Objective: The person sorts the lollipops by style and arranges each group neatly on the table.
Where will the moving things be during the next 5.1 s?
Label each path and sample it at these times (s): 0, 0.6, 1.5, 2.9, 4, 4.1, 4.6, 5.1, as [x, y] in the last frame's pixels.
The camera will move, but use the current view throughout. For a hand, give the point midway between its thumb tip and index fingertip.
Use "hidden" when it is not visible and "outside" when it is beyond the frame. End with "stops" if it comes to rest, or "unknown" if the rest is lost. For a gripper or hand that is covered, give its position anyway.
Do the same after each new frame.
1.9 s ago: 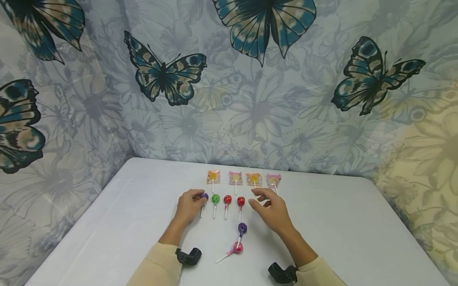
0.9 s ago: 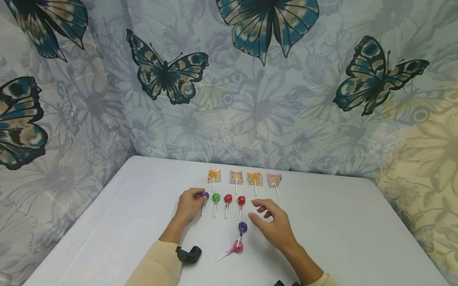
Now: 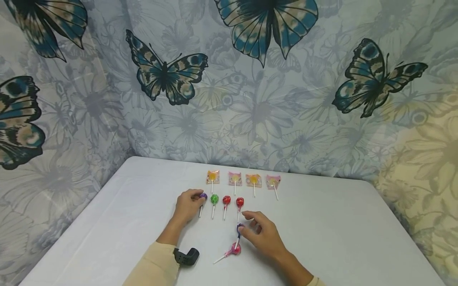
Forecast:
purple round lollipop: [240, 229] [240, 228] [244, 226] [262, 194] [258, 194] [256, 195] [255, 198] [254, 201]
right hand: [247, 222] [245, 227] [248, 225] [268, 193] [263, 192] [262, 193] [261, 197] [260, 200]

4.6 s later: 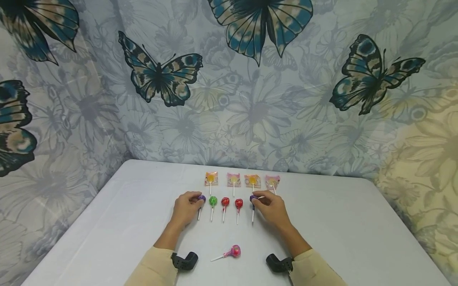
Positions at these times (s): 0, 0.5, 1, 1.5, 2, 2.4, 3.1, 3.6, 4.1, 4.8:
right hand: [260, 198] [258, 201] [259, 202] [259, 202] [262, 197] [263, 201] [263, 214] [256, 224] [246, 235] [239, 251]

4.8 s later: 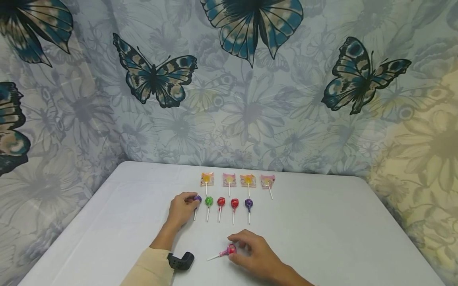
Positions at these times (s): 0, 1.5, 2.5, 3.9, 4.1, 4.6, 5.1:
pink round lollipop: [230, 250] [234, 248] [255, 222] [265, 196] [264, 197] [263, 200] [263, 203]
right hand: [235, 249] [239, 246] [259, 222] [270, 194] [269, 196] [268, 199] [268, 201]

